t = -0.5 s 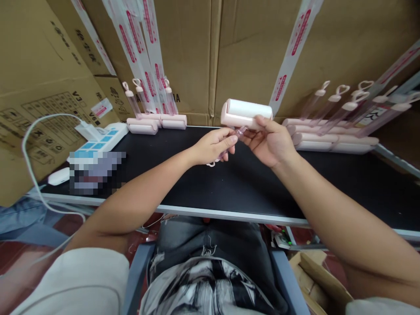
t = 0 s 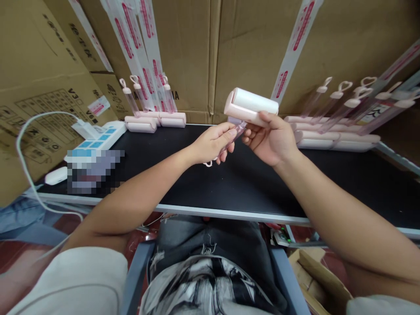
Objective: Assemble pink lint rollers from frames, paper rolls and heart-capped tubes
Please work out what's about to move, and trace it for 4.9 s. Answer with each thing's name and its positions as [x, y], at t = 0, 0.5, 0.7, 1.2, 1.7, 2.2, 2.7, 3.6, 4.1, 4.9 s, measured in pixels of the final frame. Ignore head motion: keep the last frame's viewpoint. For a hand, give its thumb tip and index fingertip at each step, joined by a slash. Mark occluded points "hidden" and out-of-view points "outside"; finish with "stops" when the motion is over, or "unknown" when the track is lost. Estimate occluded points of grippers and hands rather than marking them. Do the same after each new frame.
white paper roll: [255, 101] [252, 102] [252, 102] [253, 103] [248, 107] [222, 96] [226, 126] [221, 130] [220, 127] [224, 120]
pink roller frame: [248, 115] [244, 115] [243, 115] [243, 115] [236, 117] [217, 106] [217, 131] [214, 134] [211, 130] [215, 125]
clear tube handle with heart cap: [226, 141] [227, 135] [226, 133] [225, 134] [221, 134] [204, 125] [203, 134] [201, 136] [198, 133] [200, 130]
translucent purple cover: [234, 121] [234, 121] [234, 121] [234, 121] [234, 121] [234, 121] [239, 126] [238, 153] [241, 148] [231, 111]
left hand: [243, 129]/[239, 137] [244, 136]/[236, 134] [244, 135]/[235, 135] [241, 134]/[233, 138] [238, 133]/[228, 138] [217, 119]/[211, 125] [213, 138]/[212, 137] [208, 141]/[208, 140] [205, 138]/[206, 137] [209, 135]/[210, 134]
right hand: [256, 110]/[251, 118] [254, 106]/[245, 118] [252, 108]/[245, 119] [251, 112]/[254, 125] [244, 117]/[250, 132] [244, 122]/[245, 112] [241, 134]/[244, 126] [220, 142]/[227, 123] [235, 140]/[242, 133] [237, 116]/[255, 120]

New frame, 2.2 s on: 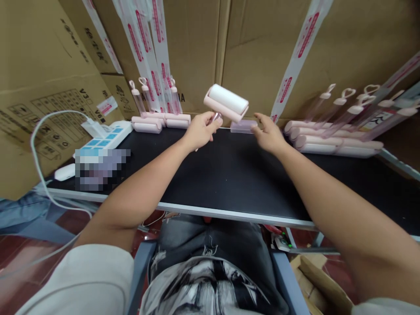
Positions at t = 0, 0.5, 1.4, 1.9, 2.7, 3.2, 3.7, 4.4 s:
white paper roll: [228, 99] [231, 128] [226, 132] [224, 129] [229, 122] [228, 124] [230, 124] [239, 121]
pink roller frame: [223, 108] [222, 132] [218, 135] [216, 131] [220, 127] [220, 129] [220, 130] [229, 119]
clear tube handle with heart cap: [210, 127] [208, 135] [206, 137] [202, 134] [205, 131] [205, 132] [206, 133] [209, 110]
translucent purple cover: [243, 127] [244, 128] [244, 155] [247, 149] [241, 114] [236, 118] [232, 123] [241, 122]
left hand: [223, 121]/[217, 127] [218, 140]/[216, 139] [212, 142]/[213, 142] [210, 139]/[210, 139] [214, 136]/[215, 136] [214, 137]/[214, 137] [216, 139]/[217, 138] [217, 118]/[211, 125]
right hand: [248, 125]/[249, 115] [244, 137]/[248, 129] [225, 144]/[231, 126] [239, 142]/[246, 136] [243, 119]/[260, 123] [237, 123]/[255, 128] [230, 130]/[252, 134] [230, 128]/[240, 115]

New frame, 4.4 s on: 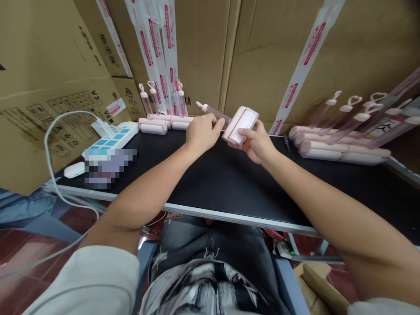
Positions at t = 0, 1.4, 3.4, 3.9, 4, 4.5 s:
pink roller frame: [234, 123] [179, 126] stops
clear tube handle with heart cap: [215, 114] [174, 105] stops
translucent purple cover: [247, 127] [182, 132] [177, 130] stops
white paper roll: hidden hidden hidden [306, 135] [277, 130] [263, 125]
pink roller frame: [325, 145] [325, 145] [325, 145] [318, 131] [288, 126] [275, 120]
clear tube handle: [345, 130] [345, 130] hidden [349, 111] [322, 111] [299, 117]
pink heart cap: [367, 113] [367, 113] hidden [394, 77] [365, 87] [335, 109]
translucent purple cover: [323, 153] [323, 153] [323, 153] [307, 138] [275, 131] [229, 133]
left hand: [222, 121]/[216, 129] [179, 117]/[173, 111] [229, 133]/[229, 135] [237, 147]/[237, 146] [244, 148]/[241, 138] [233, 136]/[224, 122]
right hand: [235, 132]/[245, 119] [248, 128]/[252, 116] [341, 109]/[410, 77] [335, 107]/[339, 117] [313, 104]/[314, 116] [305, 102]/[293, 120]

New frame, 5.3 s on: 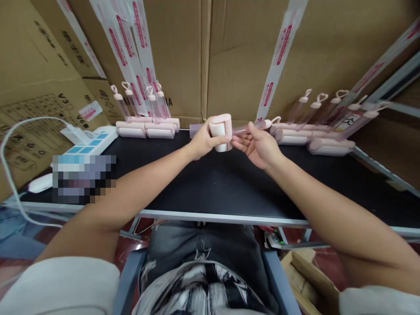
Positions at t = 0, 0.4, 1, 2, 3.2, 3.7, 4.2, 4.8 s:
white paper roll: [219, 136] [190, 142] [188, 141] [186, 151] [200, 144] [201, 138] [210, 137] [203, 129]
pink roller frame: [228, 130] [199, 138] [199, 141] [196, 157] [217, 163] [223, 174] stops
clear tube handle: [247, 129] [219, 139] [217, 147] [213, 175] [227, 184] [241, 179] stops
pink heart cap: [270, 123] [242, 138] [237, 148] [235, 157] hidden hidden [236, 157] [236, 157]
round pink end cap: hidden hidden hidden hidden hidden hidden [231, 140] [232, 153]
left hand: [227, 139]/[224, 122] [204, 137]/[197, 128] [206, 134]/[192, 125] [207, 152]/[206, 140] [212, 140]/[206, 131] [204, 130]/[193, 125] [207, 132]/[196, 131] [201, 122]/[187, 127]
right hand: [248, 116]/[244, 131] [239, 132]/[234, 136] [227, 152]/[230, 157] [229, 154]/[232, 148] [226, 154]/[229, 148] [218, 158]/[215, 150] [225, 143]/[222, 134] [230, 152]/[229, 155]

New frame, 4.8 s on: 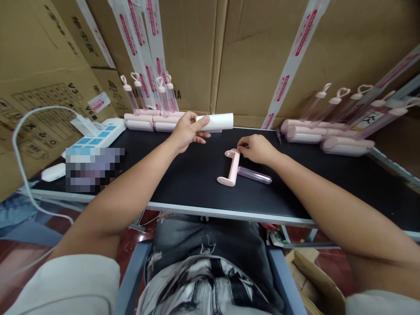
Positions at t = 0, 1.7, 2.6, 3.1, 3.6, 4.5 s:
white paper roll: [215, 122] [221, 121] [190, 136] [188, 127] stops
pink roller frame: [234, 168] [234, 168] [234, 168] [231, 142] [224, 139] [204, 109]
clear tube handle: [255, 176] [255, 176] [256, 176] [248, 149] [244, 147] [301, 99]
left hand: [213, 115]/[197, 120] [208, 114]/[199, 109] [195, 118]/[194, 109] [232, 130]/[230, 141] [231, 140]/[238, 136] [209, 114]/[208, 118]
right hand: [239, 148]/[238, 150] [233, 140]/[238, 125] [239, 177]/[246, 174] [235, 153]/[237, 148] [230, 155]/[234, 146] [292, 100]/[294, 99]

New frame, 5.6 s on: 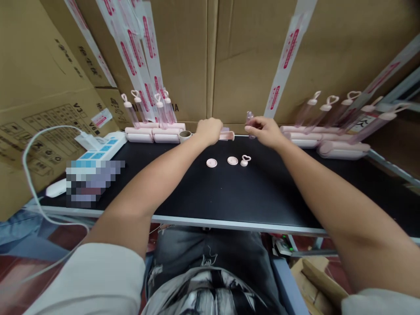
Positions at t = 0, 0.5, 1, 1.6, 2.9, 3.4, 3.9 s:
white paper roll: [185, 137] [185, 137] [185, 137] [185, 137] [185, 145] [194, 128] [196, 128]
pink roller frame: [223, 136] [222, 139] [206, 138] stops
clear tube handle: [251, 124] [234, 125] [232, 132] [236, 140] hidden [226, 129] [229, 131]
round pink end cap: [211, 163] [211, 163] [212, 164] hidden [210, 145] stops
left hand: [217, 133]/[218, 134] [218, 137]/[217, 137] [221, 162]/[216, 157] [217, 149]/[219, 143] [194, 140]/[189, 125] [195, 127]/[198, 117] [197, 125]/[197, 116]
right hand: [244, 129]/[247, 130] [225, 123]/[232, 129] [228, 136]/[233, 136] [230, 150]/[233, 146] [210, 142]/[208, 138] [225, 126]/[226, 128] [236, 118]/[221, 125]

